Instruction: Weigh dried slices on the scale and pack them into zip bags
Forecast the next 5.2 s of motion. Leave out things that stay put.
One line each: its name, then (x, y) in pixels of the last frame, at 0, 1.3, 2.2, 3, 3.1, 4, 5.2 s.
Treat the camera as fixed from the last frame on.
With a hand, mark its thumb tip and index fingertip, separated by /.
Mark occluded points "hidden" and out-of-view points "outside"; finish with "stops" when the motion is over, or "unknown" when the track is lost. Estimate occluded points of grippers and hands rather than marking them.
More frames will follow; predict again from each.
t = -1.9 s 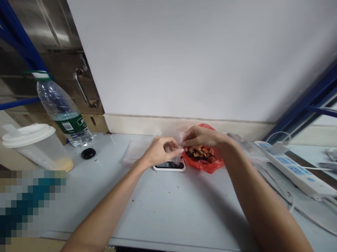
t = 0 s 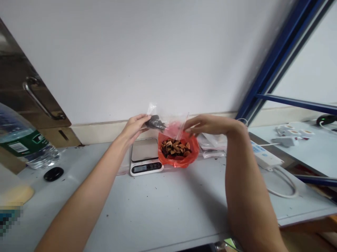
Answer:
clear zip bag: (166, 125) (124, 131) (112, 163) (112, 159) stops
clear zip bag: (212, 140) (212, 140) (212, 140) (212, 140) (212, 140) (201, 125) (142, 146)
left hand: (155, 118)/(153, 118) (108, 142)/(106, 146) (115, 160)/(126, 153) (145, 144)/(150, 136) (159, 146)/(166, 139) (169, 134)/(169, 123) (140, 145)/(139, 147)
right hand: (184, 133)/(176, 131) (137, 125)/(134, 126) (119, 175)/(115, 176) (170, 130)/(164, 129) (185, 125)/(181, 123) (204, 124)/(198, 117) (141, 150)/(149, 147)

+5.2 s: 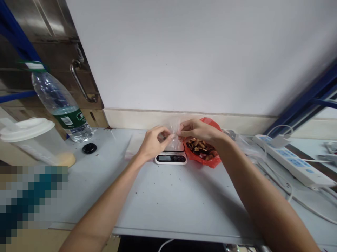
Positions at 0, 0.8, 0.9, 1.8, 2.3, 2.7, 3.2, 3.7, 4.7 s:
clear zip bag: (171, 134) (171, 138) (171, 137) (176, 129) (188, 117) (198, 122) (209, 108) (168, 116) (140, 148)
left hand: (169, 134)/(167, 136) (174, 139)/(176, 140) (174, 139)/(177, 141) (181, 125)/(180, 126) (178, 114)/(177, 112) (199, 108)/(194, 109) (215, 93)/(211, 90) (152, 119)/(145, 114) (149, 148)/(151, 139)
right hand: (174, 138)/(180, 137) (174, 139)/(182, 132) (176, 138)/(184, 132) (187, 124)/(183, 123) (207, 126)/(199, 101) (232, 132)/(228, 134) (218, 128)/(214, 122) (187, 114)/(189, 115) (153, 173)/(144, 171)

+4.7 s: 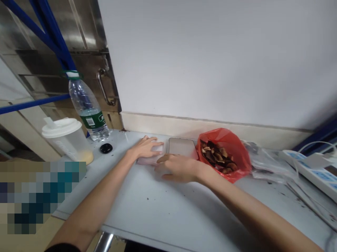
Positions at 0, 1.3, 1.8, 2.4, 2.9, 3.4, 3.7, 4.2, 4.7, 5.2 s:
clear zip bag: (151, 152) (145, 147) (145, 147) (145, 147) (145, 147) (145, 147) (145, 147) (145, 147) (145, 147) hidden
clear zip bag: (267, 160) hidden (320, 135) (216, 139) (198, 138) (202, 144) (204, 145) (207, 137) (211, 129) (231, 128)
left hand: (161, 153)/(163, 144) (221, 164)/(222, 159) (221, 159)/(223, 154) (202, 132)/(189, 132) (177, 130)/(169, 122) (199, 145)/(199, 147) (199, 147)/(199, 153) (190, 135)/(189, 138) (184, 123)/(180, 118) (210, 114)/(210, 106)

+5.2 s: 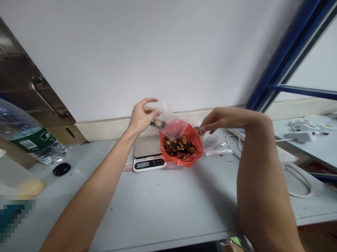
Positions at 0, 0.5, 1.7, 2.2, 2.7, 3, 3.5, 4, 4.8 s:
clear zip bag: (168, 121) (178, 115) (77, 156) (95, 164) (106, 159) stops
clear zip bag: (215, 142) (215, 142) (215, 142) (215, 142) (215, 142) (215, 142) (211, 134) (175, 144) (153, 144)
left hand: (160, 111)/(159, 103) (175, 97)/(181, 90) (94, 141)/(94, 142) (122, 153)/(127, 151) (127, 155)/(134, 144) (143, 140)/(151, 133) (163, 144)/(169, 145) (156, 134)/(158, 134) (152, 138)/(152, 139)
right hand: (198, 132)/(199, 136) (193, 130)/(190, 115) (121, 147)/(120, 151) (122, 169)/(121, 168) (145, 146)/(141, 149) (190, 120)/(191, 121) (208, 125)/(211, 124) (170, 134)/(170, 133) (157, 140)/(164, 141)

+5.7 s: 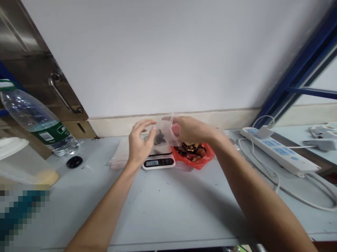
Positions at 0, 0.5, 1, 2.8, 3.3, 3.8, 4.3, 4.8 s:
clear zip bag: (164, 132) (180, 122) (197, 107) (124, 155) (128, 154) stops
clear zip bag: (226, 146) (226, 146) (226, 146) (226, 146) (226, 146) (228, 145) (229, 132) (220, 122)
left hand: (156, 127)/(157, 124) (167, 112)/(162, 114) (191, 92)/(184, 94) (123, 155)/(142, 143) (138, 141)/(151, 138) (183, 143)/(187, 144) (180, 136)/(184, 135) (180, 128)/(181, 126)
right hand: (176, 138)/(162, 130) (207, 135)/(208, 138) (202, 132)/(197, 122) (130, 170)/(127, 169) (169, 133)/(160, 132) (215, 140)/(213, 129) (233, 125)/(234, 122) (214, 111)/(221, 104)

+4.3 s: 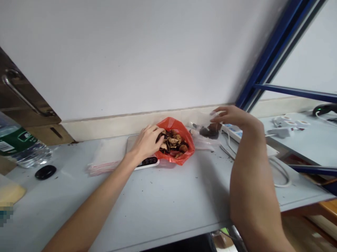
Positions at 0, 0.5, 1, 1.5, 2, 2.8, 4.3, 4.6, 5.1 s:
clear zip bag: (206, 128) (192, 120) (137, 129) (125, 141) (129, 143) (130, 141) (169, 106) (146, 112) (100, 152)
left hand: (162, 135)/(167, 134) (160, 128)/(162, 125) (130, 141)/(127, 126) (130, 140)/(131, 134) (138, 146)/(140, 144) (132, 144)/(128, 145) (165, 89)/(161, 90) (129, 104)/(126, 106) (89, 137)/(93, 144)
right hand: (210, 121)/(210, 118) (187, 109)/(194, 102) (152, 103)/(164, 107) (127, 133)/(135, 139) (132, 146)/(141, 148) (149, 131)/(148, 132) (182, 126)/(180, 112) (160, 124)/(165, 124) (111, 142)/(105, 147)

